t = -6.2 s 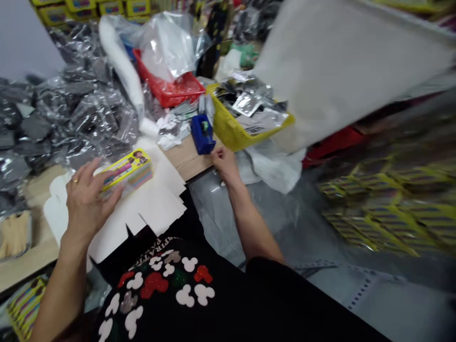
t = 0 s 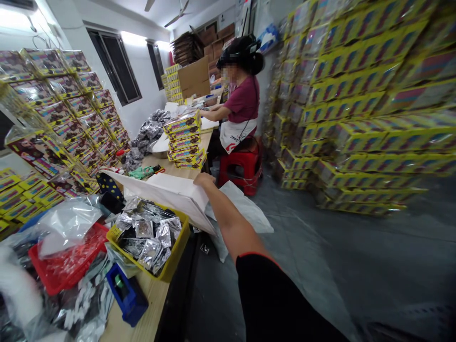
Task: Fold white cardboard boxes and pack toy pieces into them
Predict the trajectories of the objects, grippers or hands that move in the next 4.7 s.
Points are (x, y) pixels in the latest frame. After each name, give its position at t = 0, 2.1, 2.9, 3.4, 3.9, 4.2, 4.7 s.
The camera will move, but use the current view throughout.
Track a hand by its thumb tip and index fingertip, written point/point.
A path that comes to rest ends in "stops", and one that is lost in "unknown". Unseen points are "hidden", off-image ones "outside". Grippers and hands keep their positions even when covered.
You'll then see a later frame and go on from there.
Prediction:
white cardboard box blank with yellow edges: (175, 184) (161, 158) hidden outside outside outside hidden
white cardboard box blank with yellow edges: hidden (161, 158) hidden outside outside outside hidden
right hand: (194, 183)/(198, 179) (180, 151)/(177, 147) outside outside (43, 285)/(46, 256) (62, 270)/(62, 256) outside

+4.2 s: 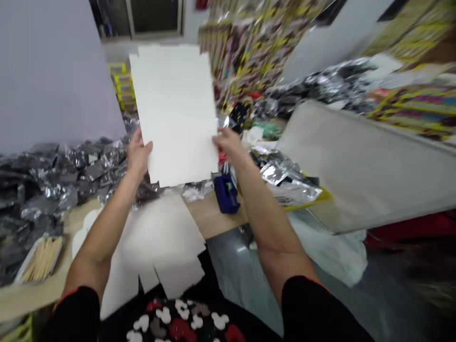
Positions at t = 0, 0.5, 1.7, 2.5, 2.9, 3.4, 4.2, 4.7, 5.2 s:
white cardboard box blank with yellow edges: (175, 114) (120, 236) (125, 241) (121, 243) (120, 248) (102, 239) (117, 221) (119, 218) (120, 218)
white cardboard box blank with yellow edges: (175, 114) (151, 193) stops
left hand: (154, 139)/(143, 125) (95, 261)/(87, 236) (115, 238)/(106, 223) (110, 299)/(109, 271) (93, 321)/(104, 307) (41, 298)/(41, 303) (108, 283)/(108, 285) (109, 280)/(110, 290) (115, 275)/(116, 273)
right hand: (213, 135)/(210, 127) (154, 228)/(143, 207) (124, 236)/(130, 216) (138, 237)/(132, 220) (176, 255)/(158, 254) (147, 242)/(158, 234) (165, 261)/(158, 256) (160, 250)/(169, 255) (159, 251)/(160, 253)

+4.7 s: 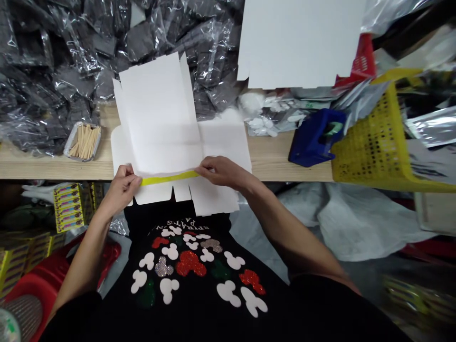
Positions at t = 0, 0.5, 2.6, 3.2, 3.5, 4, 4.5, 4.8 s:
white cardboard box blank with yellow edges: (159, 122) (157, 124) outside (172, 151) (172, 148) (161, 131) (177, 145) (187, 150)
left hand: (143, 180)/(141, 189) (147, 179)/(147, 177) (138, 141)/(133, 137) (110, 89)/(109, 87) (160, 199)/(161, 191) (113, 164)/(104, 160) (141, 183)/(136, 167) (142, 181)/(143, 165)
right hand: (196, 171)/(206, 178) (194, 172)/(193, 174) (217, 154)/(188, 119) (220, 142)/(219, 124) (212, 146)/(201, 133) (213, 137)/(215, 146) (217, 157)/(228, 158) (239, 145)/(246, 151)

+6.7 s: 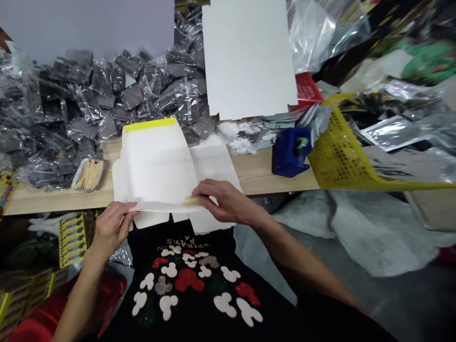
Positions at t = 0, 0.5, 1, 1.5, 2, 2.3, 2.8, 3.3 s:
white cardboard box blank with yellow edges: (157, 165) (162, 159) (161, 160) (137, 155) (126, 96) (88, 94) (136, 100) (147, 177)
left hand: (133, 211)/(136, 207) (148, 203)/(146, 202) (156, 209)/(158, 210) (140, 205)/(141, 209) (140, 190)/(132, 173) (153, 183)/(143, 161) unknown
right hand: (200, 199)/(196, 201) (194, 193)/(197, 195) (185, 208)/(173, 206) (151, 208)/(144, 212) (159, 185)/(141, 186) (165, 174)/(154, 181) (182, 148)/(185, 114) (190, 176)/(179, 153)

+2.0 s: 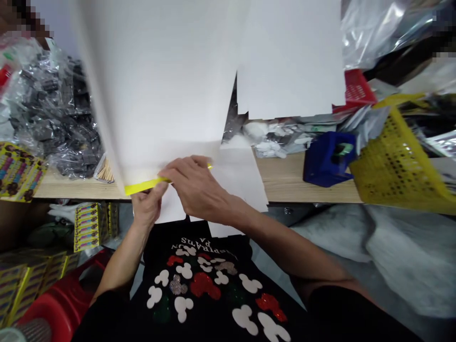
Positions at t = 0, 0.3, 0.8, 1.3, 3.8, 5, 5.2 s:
white cardboard box blank with yellow edges: (162, 85) (127, 83) (168, 90) (170, 171) outside (426, 83) (426, 83)
white cardboard box blank with yellow edges: (292, 55) (292, 55) (292, 55) (292, 55) (292, 55) (203, 140) (174, 166)
left hand: (165, 182)/(156, 166) (181, 176)/(168, 155) unknown
right hand: (182, 180)/(164, 179) (190, 169)/(178, 175) (211, 144)/(215, 109) (213, 175)/(202, 149) outside unknown

